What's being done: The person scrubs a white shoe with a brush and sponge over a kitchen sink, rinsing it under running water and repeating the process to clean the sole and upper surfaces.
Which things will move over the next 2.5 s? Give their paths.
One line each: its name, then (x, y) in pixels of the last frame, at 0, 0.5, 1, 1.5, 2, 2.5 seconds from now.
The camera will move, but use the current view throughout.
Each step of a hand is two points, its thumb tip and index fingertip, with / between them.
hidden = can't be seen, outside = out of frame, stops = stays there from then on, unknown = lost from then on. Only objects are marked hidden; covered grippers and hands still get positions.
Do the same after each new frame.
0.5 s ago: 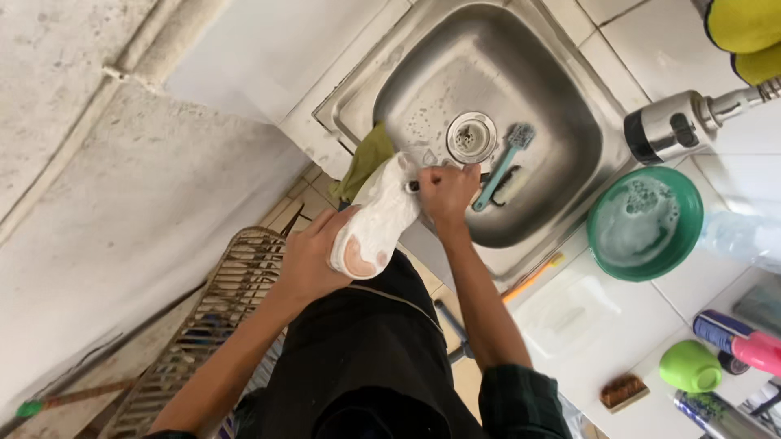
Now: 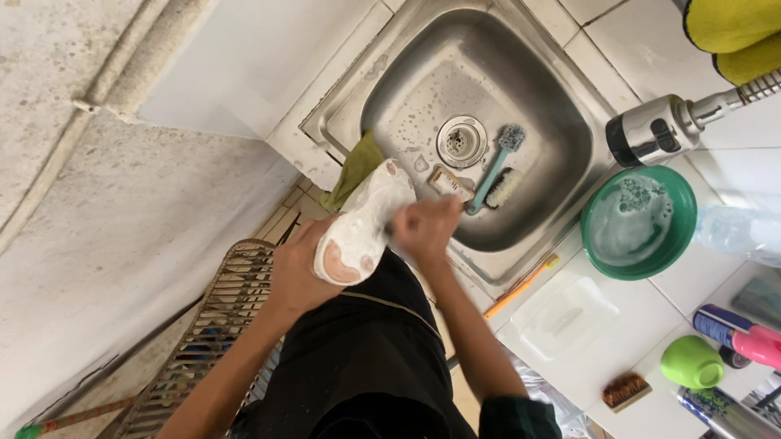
white shoe: (364, 223) (368, 223) (370, 224) (370, 229) (379, 229) (383, 238)
small black-handled brush: (412, 224) (409, 236) (440, 223) (408, 262) (425, 244) (429, 237)
left hand: (364, 270)/(345, 224) (368, 269)/(349, 223) (371, 269)/(350, 227) (372, 270)/(353, 223) (381, 271)/(366, 225) (389, 277)/(372, 238)
right hand: (409, 210)/(412, 232) (406, 222)/(406, 247) (440, 209)/(436, 236) (400, 246)/(409, 270) (420, 231)/(421, 260) (425, 224)/(426, 254)

